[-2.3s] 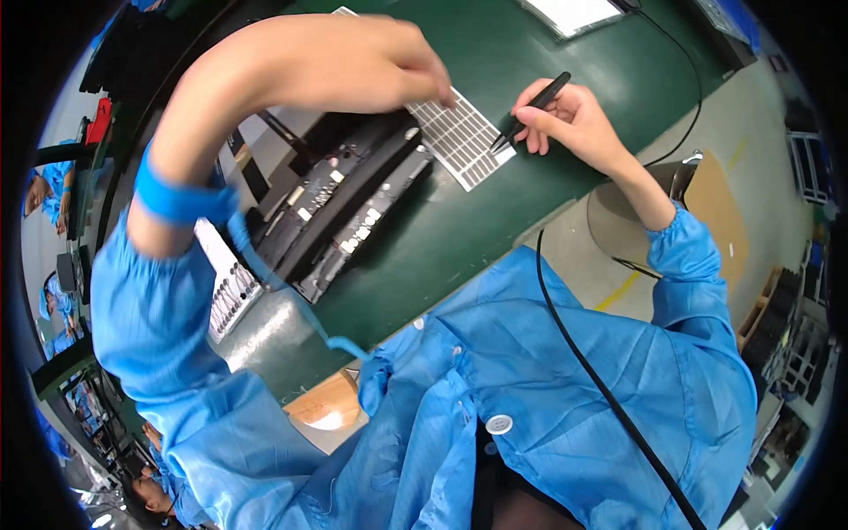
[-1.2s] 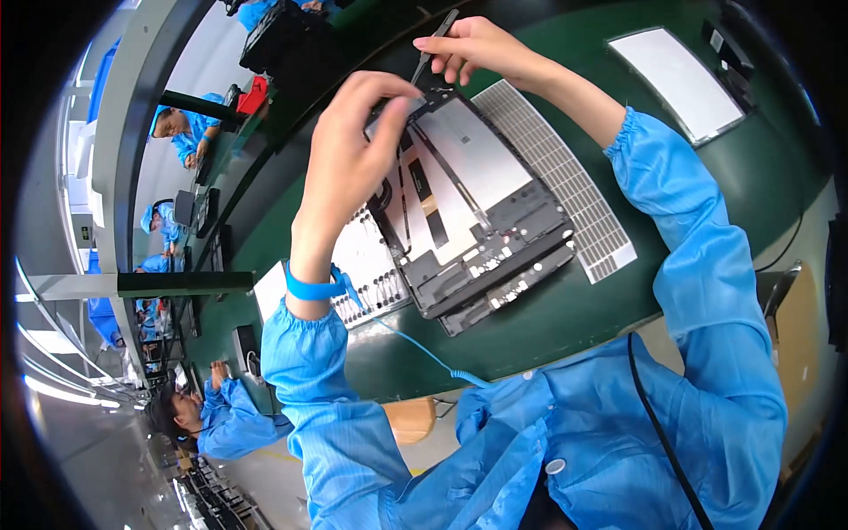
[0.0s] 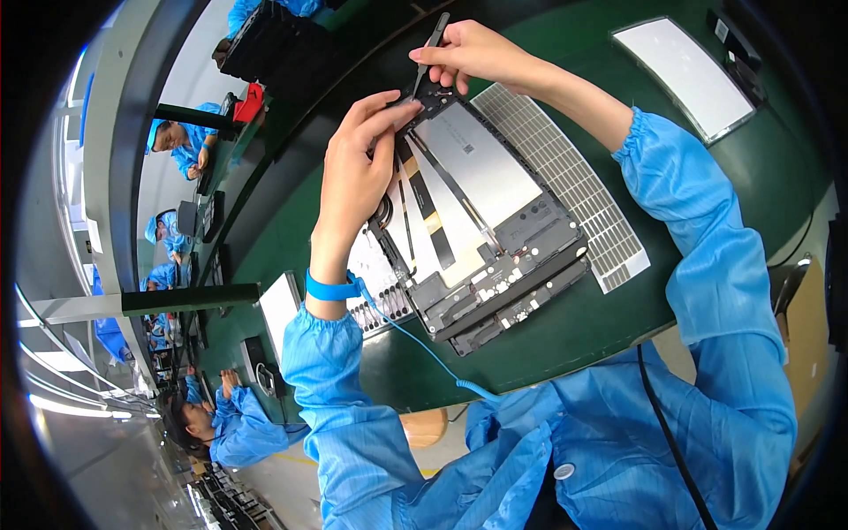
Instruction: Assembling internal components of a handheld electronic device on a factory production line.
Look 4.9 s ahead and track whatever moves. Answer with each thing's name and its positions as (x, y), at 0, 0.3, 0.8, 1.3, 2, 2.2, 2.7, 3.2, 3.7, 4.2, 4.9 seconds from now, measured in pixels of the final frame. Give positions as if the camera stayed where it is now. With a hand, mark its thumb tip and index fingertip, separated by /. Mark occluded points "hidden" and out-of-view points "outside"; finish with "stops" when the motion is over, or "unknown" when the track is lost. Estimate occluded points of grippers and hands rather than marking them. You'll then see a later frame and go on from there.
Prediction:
black tweezers: (431, 49) (438, 39) outside (343, 91) (283, 212) (290, 216) (303, 212) (304, 201) (282, 198) (287, 105) (456, 31)
small round wired component: hidden hidden hidden (387, 213) (290, 242) (296, 242) (299, 241) (307, 232) (290, 226) (265, 157) (413, 70)
left hand: (390, 123)/(411, 103) (379, 138)/(418, 108) (359, 238)/(352, 221) (385, 220)/(378, 213) (288, 254)/(293, 236) (296, 247)/(290, 239) (306, 249)/(298, 251) (319, 244)/(314, 245) (306, 233)/(305, 224) (266, 168)/(257, 157) (405, 81)/(400, 58)
right hand: (409, 56)/(436, 71) (413, 44)/(424, 48) outside/(394, 3) (219, 198)/(230, 195) (292, 240)/(285, 235) (287, 242)/(291, 235) (294, 243)/(306, 237) (299, 233)/(312, 227) (277, 226)/(292, 223) (263, 148)/(283, 146) (416, 62)/(416, 68)

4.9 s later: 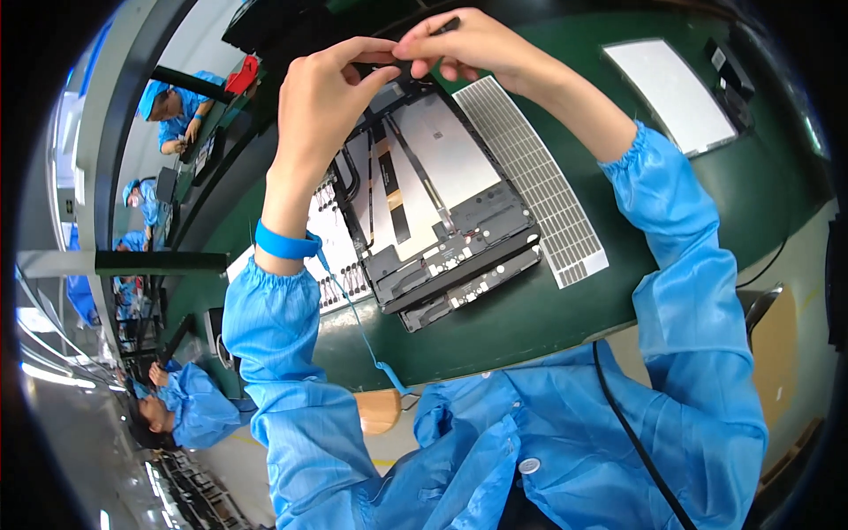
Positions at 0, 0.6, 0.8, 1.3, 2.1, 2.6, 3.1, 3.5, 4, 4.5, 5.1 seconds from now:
black tweezers: (444, 28) (441, 46) (437, 53) (438, 58) hidden hidden hidden hidden (647, 212) (622, 225) (595, 85)
open tablet chassis: (424, 183) (424, 183) (424, 183) (424, 183) (424, 183) (351, 180) (345, 79) (269, 164) stops
small round wired component: (398, 60) (405, 73) (411, 83) (412, 91) (402, 91) hidden hidden hidden hidden hidden hidden
small gray tape strip: hidden hidden hidden hidden hidden hidden hidden hidden (588, 244) (590, 256) (540, 135)
left hand: (388, 70)/(386, 47) (398, 77)/(390, 71) (411, 85)/(402, 79) (407, 97)/(402, 91) (389, 89)/(378, 70) (310, 215)/(284, 162) (386, 211)/(354, 175) (366, 254)/(339, 227) (547, 304)/(586, 284) (551, 303)/(589, 274) (543, 376)/(562, 351)
right hand: (402, 52)/(401, 59) (404, 64)/(416, 74) (409, 79)/(430, 78) (404, 84)/(430, 80) (412, 87)/(436, 73) (457, 116)/(479, 96) (386, 39)/(394, 25) (432, 11)/(430, 20) (655, 197)/(630, 197) (616, 222)/(603, 221) (582, 82)/(558, 88)

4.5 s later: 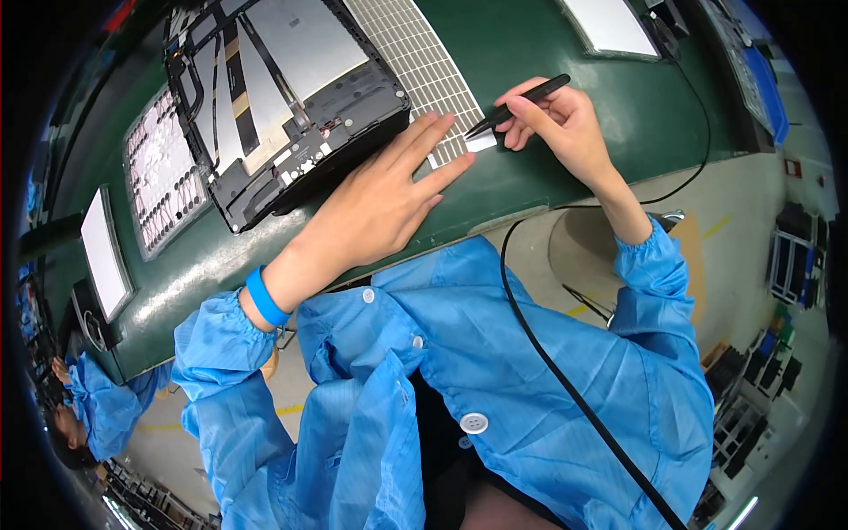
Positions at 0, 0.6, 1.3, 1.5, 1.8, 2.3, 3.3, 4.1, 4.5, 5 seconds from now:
black tweezers: (519, 105) outside outside outside outside outside (521, 118) outside stops
small gray tape strip: (477, 135) outside (208, 35) (207, 37) (208, 36) (201, 37) hidden hidden hidden hidden
small gray tape strip: hidden hidden hidden hidden hidden hidden (470, 140) outside stops
left hand: (427, 193)/(475, 156) (424, 278)/(447, 240) (201, 61)/(189, 23) (199, 63)/(186, 28) (198, 62)/(182, 35) (194, 69)/(204, 43) (398, 208)/(459, 173) (200, 11)/outside (233, 8)/outside (238, 8)/outside
right hand: (512, 100)/(495, 101) outside outside outside outside outside (502, 117)/(494, 116) outside outside outside

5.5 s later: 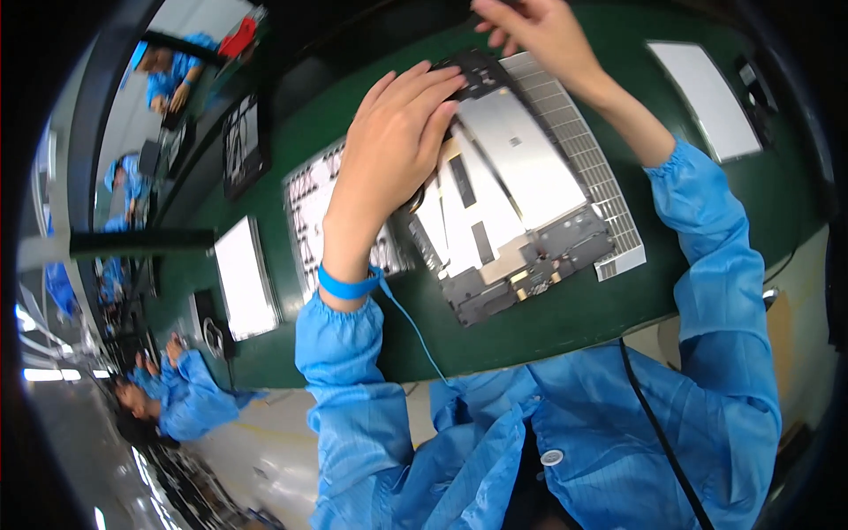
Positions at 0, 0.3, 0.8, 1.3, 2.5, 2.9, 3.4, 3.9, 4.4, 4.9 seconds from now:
black tweezers: (493, 5) outside hidden hidden (314, 148) (326, 161) (312, 165) (296, 102) (532, 42) (508, 43)
small round wired component: hidden (377, 200) (376, 201) (375, 202) (288, 182) (299, 181) (291, 191) (254, 142) (473, 59) (463, 69)
left hand: (440, 102)/(452, 77) (342, 199)/(343, 184) (379, 205)/(382, 190) (376, 221)/(366, 213) (279, 201)/(288, 196) (296, 194)/(299, 186) (286, 201)/(296, 197) (323, 206)/(317, 206) (370, 144)/(363, 108) (449, 73)/(443, 60)
right hand: (483, 2)/(483, 10) outside (241, 100)/(241, 108) (266, 135)/(265, 142) (304, 185)/(307, 181) (313, 180)/(296, 173) (301, 198)/(290, 187) (278, 132)/(271, 126) (493, 58)/(481, 52) (473, 64)/(483, 70)

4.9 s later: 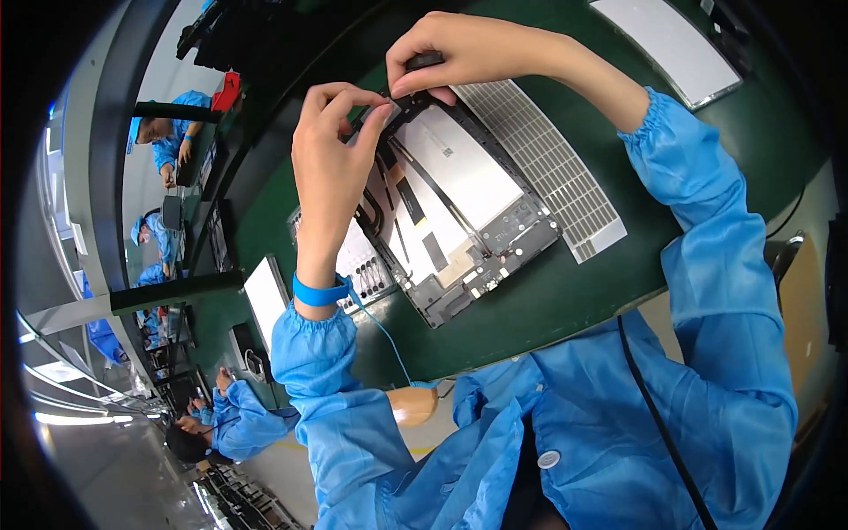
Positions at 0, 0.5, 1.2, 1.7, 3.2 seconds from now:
black tweezers: (424, 61) (420, 78) (422, 68) (414, 71) hidden
left hand: (382, 107)/(375, 96) (373, 114)/(367, 115) (404, 113)/(398, 111) (394, 113)/(384, 112) (435, 281)/(413, 260)
right hand: (398, 93)/(412, 93) (410, 106)/(406, 91) (403, 102)/(412, 84) (399, 108)/(401, 80) outside

